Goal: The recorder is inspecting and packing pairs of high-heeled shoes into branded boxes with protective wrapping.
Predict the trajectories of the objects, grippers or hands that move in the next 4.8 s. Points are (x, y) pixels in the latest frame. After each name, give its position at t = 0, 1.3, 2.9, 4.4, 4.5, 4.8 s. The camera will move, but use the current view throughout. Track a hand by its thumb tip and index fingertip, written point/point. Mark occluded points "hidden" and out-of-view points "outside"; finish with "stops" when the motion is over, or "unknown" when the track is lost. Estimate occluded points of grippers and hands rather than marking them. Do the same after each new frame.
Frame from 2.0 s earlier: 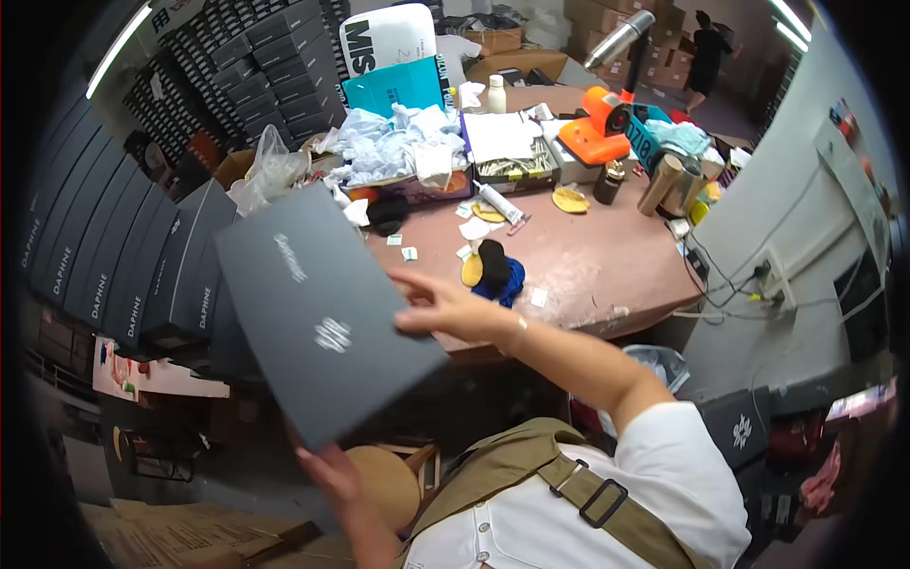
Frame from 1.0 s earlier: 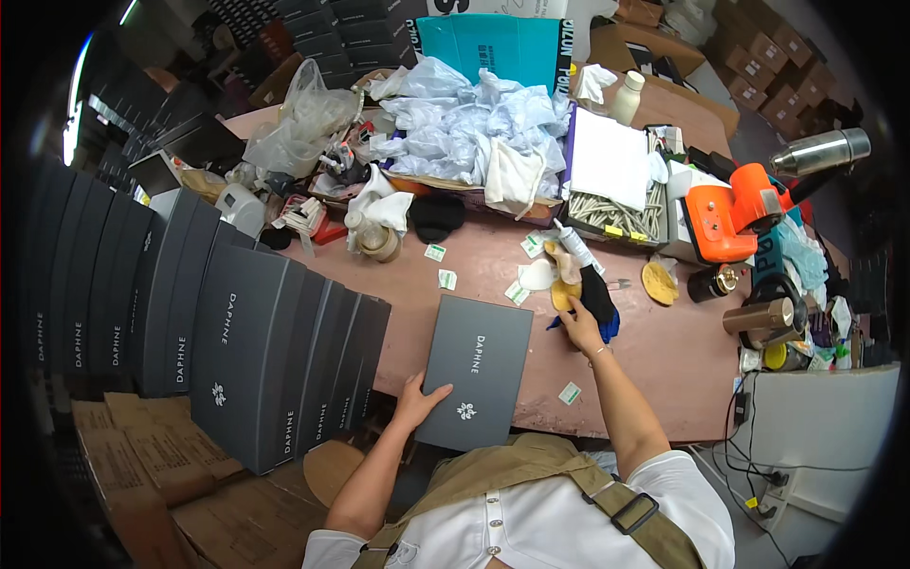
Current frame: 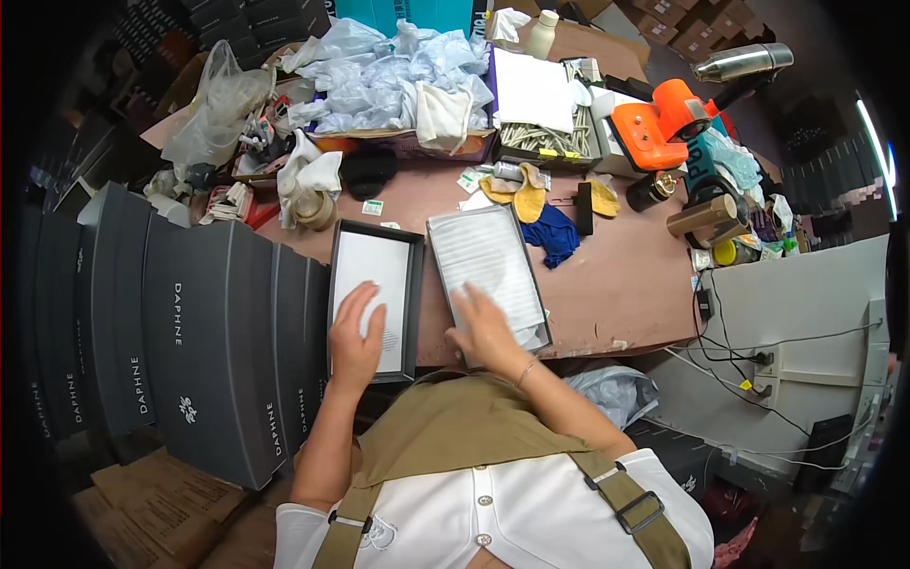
beige high-heeled shoe: hidden (487, 317) (458, 299) (503, 295) (505, 290) (452, 291)
white shoe dust bag: hidden (484, 309) (455, 294) (315, 261) (342, 239) (376, 309)
clear plastic toe shaper: hidden hidden hidden (505, 273) (509, 267) (446, 267)
left hand: (381, 308)/(373, 288) (402, 351)/(413, 348) (443, 322)/(422, 299) (346, 309)/(322, 254) (370, 303)/(341, 255) (438, 299)/(432, 285)
right hand: (448, 336)/(454, 297) (581, 304)/(581, 279) (470, 320)/(484, 287) (508, 340)/(496, 305) (513, 328)/(505, 297) (479, 314)/(473, 292)

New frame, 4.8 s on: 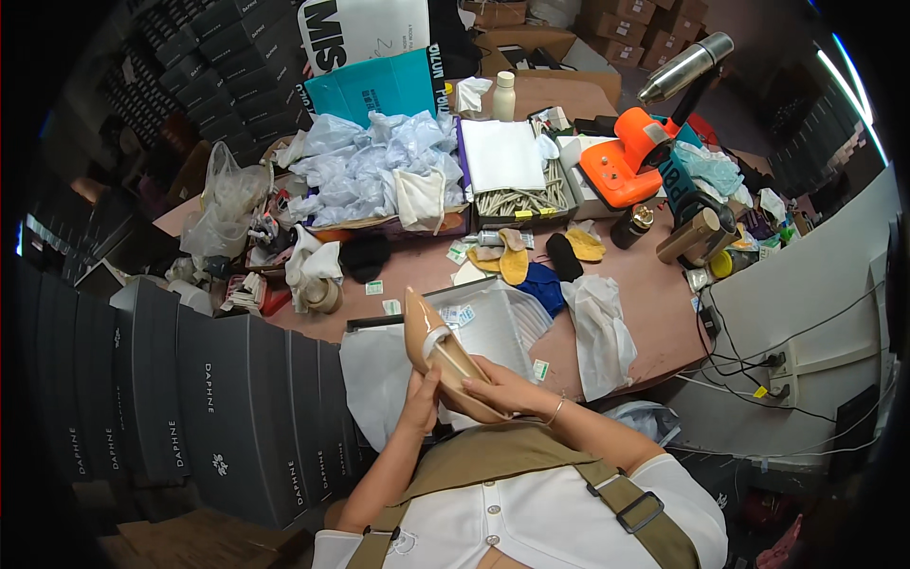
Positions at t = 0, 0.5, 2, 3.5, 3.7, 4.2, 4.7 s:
beige high-heeled shoe: (446, 358) (476, 380) (473, 368) (467, 361) (467, 359) (458, 358) (469, 355)
white shoe dust bag: (600, 334) (600, 334) (600, 334) (600, 334) (600, 334) (600, 334) (582, 330)
stack of white sheets: (503, 155) (499, 153) (399, 155) stops
paper shoe support stick: (458, 363) (458, 363) (458, 363) (458, 363) (473, 361) (486, 374) (607, 316)
clear plastic toe shaper: (435, 339) (465, 363) hidden (460, 349) stops
left hand: (434, 368)/(430, 354) (477, 381)/(460, 376) (482, 377)/(473, 369) (412, 383)/(396, 368) (409, 374)/(397, 354) (457, 366)/(450, 354) (509, 371)/(501, 353)
right hand: (469, 376)/(464, 357) (491, 199)/(481, 165) (538, 157)/(545, 130) (507, 340)/(500, 330) (491, 391)/(483, 360) (505, 387)/(503, 374) (590, 342)/(591, 332)

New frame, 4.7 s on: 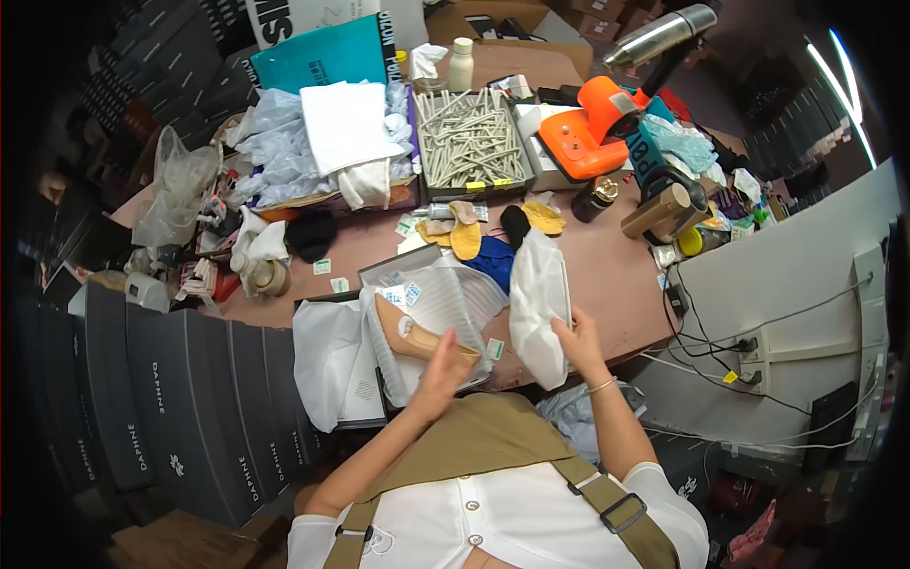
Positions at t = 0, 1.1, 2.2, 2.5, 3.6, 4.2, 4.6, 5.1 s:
beige high-heeled shoe: (540, 309) (428, 279) (394, 328) (412, 346) (402, 358) (383, 359) (402, 349) (396, 371)
white shoe dust bag: (540, 309) (342, 331) stops
paper shoe support stick: (566, 296) (515, 280) hidden hidden hidden hidden hidden hidden
paper shoe support stick: hidden (456, 286) (411, 201) hidden hidden hidden hidden hidden
clear plastic toe shaper: hidden (399, 268) (373, 303) (381, 318) (404, 302) stops
left hand: (460, 353)/(453, 333) (362, 385)/(342, 361) (356, 311)/(396, 297) (367, 337)/(397, 320) (358, 348)/(387, 334) (342, 348)/(374, 332) (364, 340)/(390, 321) (346, 338)/(362, 328)
right hand: (549, 322)/(550, 310) (491, 312)/(483, 292) (417, 219)/(409, 194) (397, 337)/(382, 327) (390, 352)/(389, 347) (370, 371)/(358, 347) (362, 350)/(369, 341) (370, 391)/(370, 369)

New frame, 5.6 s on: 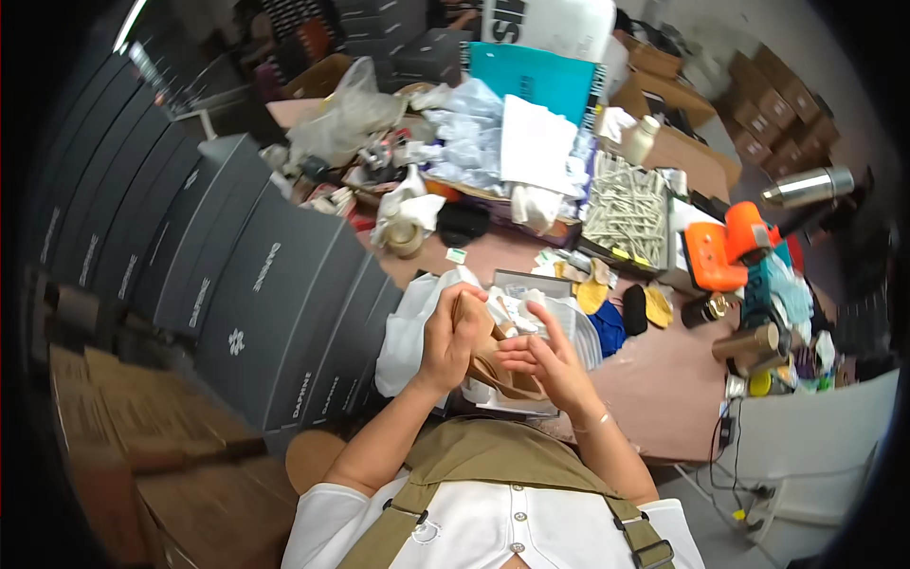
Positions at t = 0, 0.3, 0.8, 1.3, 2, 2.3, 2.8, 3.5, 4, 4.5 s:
beige high-heeled shoe: (491, 353) (519, 383) (554, 393) (541, 390) (462, 418) (448, 404) (482, 377) (472, 381) (496, 378) (465, 390)
white toe pad: (533, 309) (533, 309) (533, 309) (533, 309) (522, 319) (530, 326) (478, 375) (463, 356) (482, 356) (452, 369)
clear plastic toe shaper: (528, 322) (528, 322) (528, 322) (528, 322) (528, 322) (528, 322) (528, 322) (517, 310) (494, 361) (456, 370)
left hand: (473, 314)/(477, 296) (527, 396)/(531, 364) (485, 428)/(488, 411) (484, 382)/(490, 380) (428, 372)/(462, 373) (411, 377)/(453, 372) (456, 345)/(483, 347) (460, 355)/(478, 355) (460, 350)/(490, 345) (447, 370)/(472, 371)
right hand: (524, 342)/(520, 313) (588, 354)/(520, 308) (545, 456)/(474, 359) (518, 422)/(505, 329) (528, 311)/(527, 294) (545, 326)/(539, 315) (495, 396)/(490, 382) (514, 343)/(511, 333) (503, 360)/(502, 343) (525, 340)/(525, 316)

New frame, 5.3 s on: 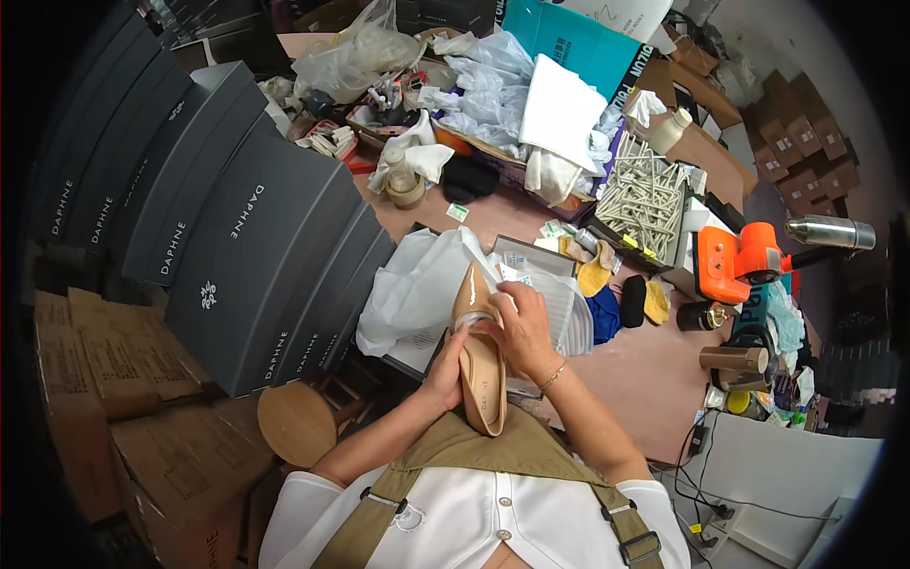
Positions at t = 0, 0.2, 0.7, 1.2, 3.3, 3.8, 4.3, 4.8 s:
beige high-heeled shoe: (511, 326) (510, 324) (507, 318) (517, 366) (493, 356) (484, 353) (491, 370) (487, 352)
beige high-heeled shoe: (479, 350) (488, 356) (447, 276) (443, 268) stops
clear plastic toe shaper: (475, 321) (484, 326) (436, 257) stops
clear plastic toe shaper: hidden hidden (510, 310) (505, 333) (521, 273) stops
left hand: (460, 327)/(484, 324) (470, 334)/(490, 332) (462, 324)/(475, 326) (480, 331)/(510, 332) (456, 331)/(481, 326) (442, 328)/(470, 323) (458, 303)/(477, 302) (457, 278)/(471, 265)
right hand: (481, 339)/(487, 304) (481, 331)/(500, 282) (507, 358)/(511, 337) (511, 342)/(516, 336) (487, 345)/(491, 339) (509, 348)/(512, 318) (467, 353)/(471, 343) (521, 371)/(514, 334)

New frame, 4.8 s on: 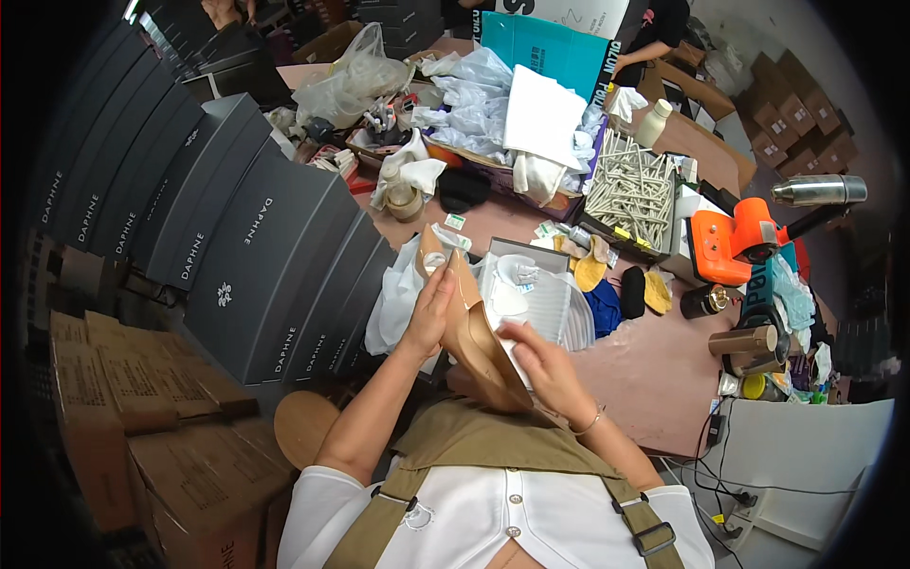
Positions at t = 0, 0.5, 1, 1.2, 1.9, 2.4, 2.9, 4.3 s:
beige high-heeled shoe: (479, 337) (522, 360) (526, 373) (492, 346) (522, 398) (429, 361) (430, 348) (466, 356)
white toe pad: (509, 300) (509, 300) (509, 300) (509, 300) (509, 300) (518, 296) (515, 291) (464, 329)
left hand: (449, 272)/(463, 261) (531, 378)/(528, 330) (491, 387)/(502, 353) (454, 301)/(471, 295) (490, 431)/(505, 395) (439, 258)/(457, 288) (413, 315)/(445, 318) (455, 326)/(466, 328)
right hand: (511, 352)/(505, 320) (562, 345)/(519, 294) (531, 421)/(481, 336) (499, 395)/(491, 324) (502, 419)/(450, 431) (512, 303)/(523, 288) (518, 308)/(514, 291) (530, 265)/(528, 255)

